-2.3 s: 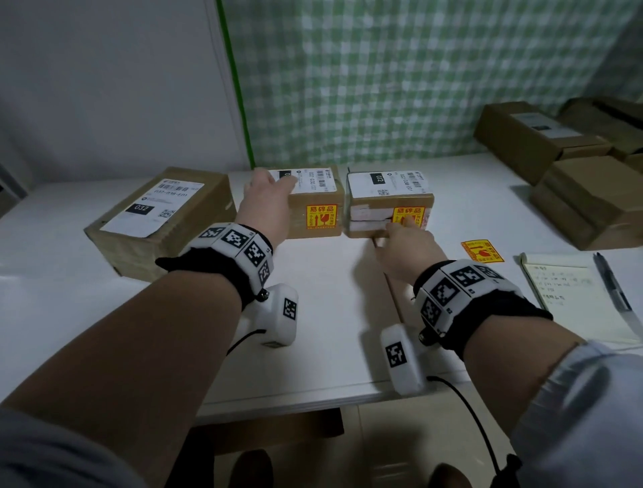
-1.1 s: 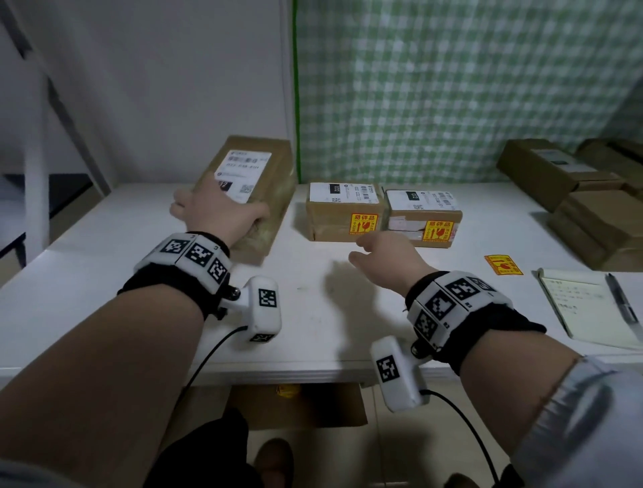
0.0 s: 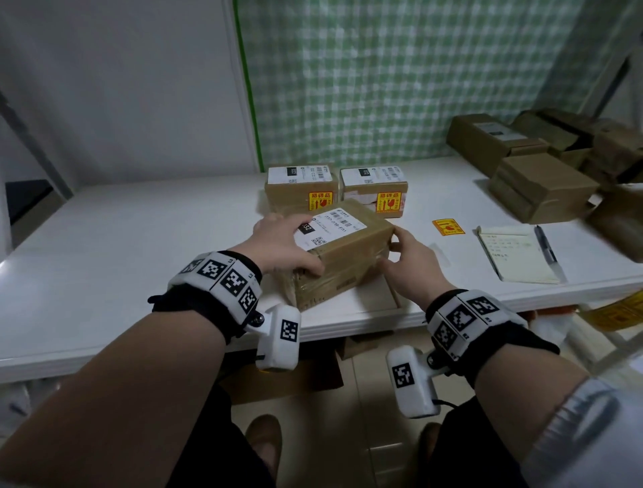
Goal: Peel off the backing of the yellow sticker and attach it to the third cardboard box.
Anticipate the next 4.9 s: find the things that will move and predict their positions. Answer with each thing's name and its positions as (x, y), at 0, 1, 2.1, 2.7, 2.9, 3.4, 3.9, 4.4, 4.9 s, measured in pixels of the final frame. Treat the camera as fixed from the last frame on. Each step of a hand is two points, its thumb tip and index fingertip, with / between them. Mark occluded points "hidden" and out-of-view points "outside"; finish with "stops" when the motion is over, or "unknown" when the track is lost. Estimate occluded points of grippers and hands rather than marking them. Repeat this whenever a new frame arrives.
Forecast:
large taped cardboard box with shipping label: (337, 252) (325, 240) stops
yellow fragile sticker: (448, 226) (444, 223) (419, 204) (360, 241) (354, 246) (354, 252) (355, 252) (381, 264) (381, 267)
left hand: (324, 269)/(310, 216) (413, 197)/(422, 192) (414, 209)/(418, 194) (351, 245)/(356, 236) (345, 251)/(349, 241) (346, 257)/(349, 247) (351, 259)/(337, 235) (378, 260)/(384, 254) (378, 263)/(385, 264)
right hand: (379, 253)/(385, 226) (453, 227)/(447, 213) (412, 220)/(416, 194) (370, 257)/(373, 265) (367, 264)/(369, 269) (372, 267)/(371, 270) (375, 267)/(373, 270) (379, 264)/(380, 268) (380, 269)/(380, 274)

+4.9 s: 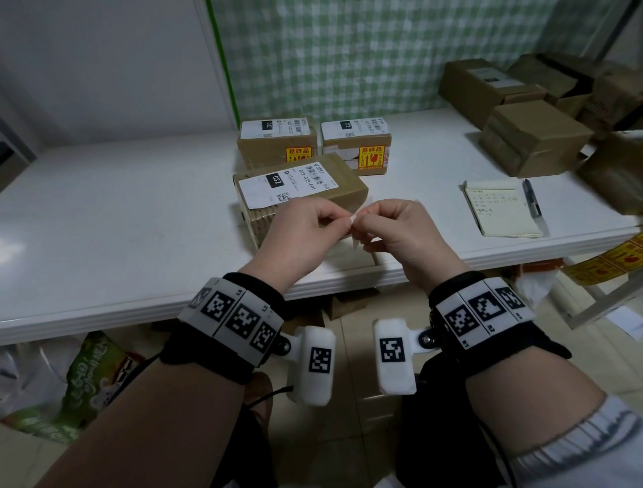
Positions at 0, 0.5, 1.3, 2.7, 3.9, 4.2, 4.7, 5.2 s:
yellow fragile sticker: (353, 221) (347, 216) (342, 194) (355, 184) (362, 188) (359, 185) (365, 157) (351, 186)
white sticker backing paper: hidden (353, 218) (354, 197) hidden hidden hidden hidden hidden
left hand: (350, 218)/(358, 218) (340, 205)/(349, 211) (327, 200)/(335, 202) (337, 182)/(341, 180) (301, 224)/(277, 166) (302, 218)/(281, 171) (279, 164)/(280, 154) (315, 180)/(293, 152)
right hand: (353, 224)/(352, 229) (349, 204)/(351, 212) (362, 204)/(372, 209) (375, 167)/(377, 197) (377, 182)/(375, 182) (372, 179)/(368, 181) (376, 155)/(373, 151) (365, 177)/(370, 178)

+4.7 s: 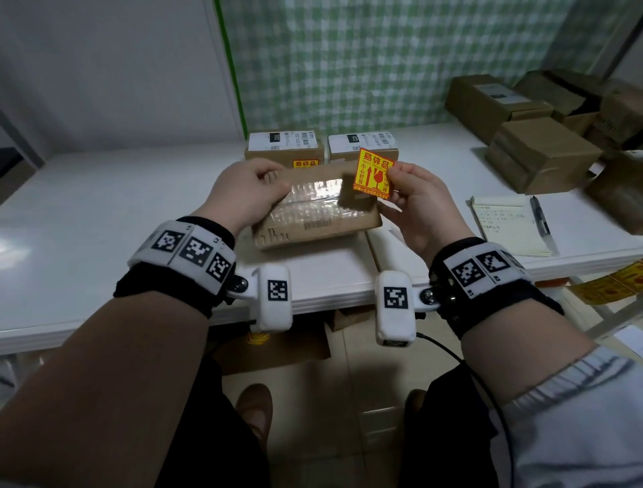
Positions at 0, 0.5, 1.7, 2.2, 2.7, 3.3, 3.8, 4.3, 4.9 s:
large taped cardboard box with shipping label: (316, 204) (318, 205) (315, 205) (312, 204) (313, 205) (306, 202) (305, 206) (305, 205) (281, 203)
yellow fragile sticker: (374, 174) (360, 202) (352, 201) (343, 198) (345, 196) (349, 194) (349, 198) (348, 196) (326, 192)
left hand: (288, 179)/(289, 168) (323, 196)/(302, 166) (323, 197)/(301, 166) (321, 195)/(300, 165) (319, 198)/(298, 170) (292, 197)/(265, 189) (287, 206)/(258, 188) (288, 208)/(257, 188) (255, 211)/(225, 184)
right hand: (385, 172)/(382, 168) (373, 194)/(378, 196) (359, 186)/(374, 171) (329, 205)/(358, 161) (317, 224)/(331, 174) (360, 188)/(359, 188) (363, 184)/(361, 193) (366, 173)/(357, 203) (347, 171)/(334, 204)

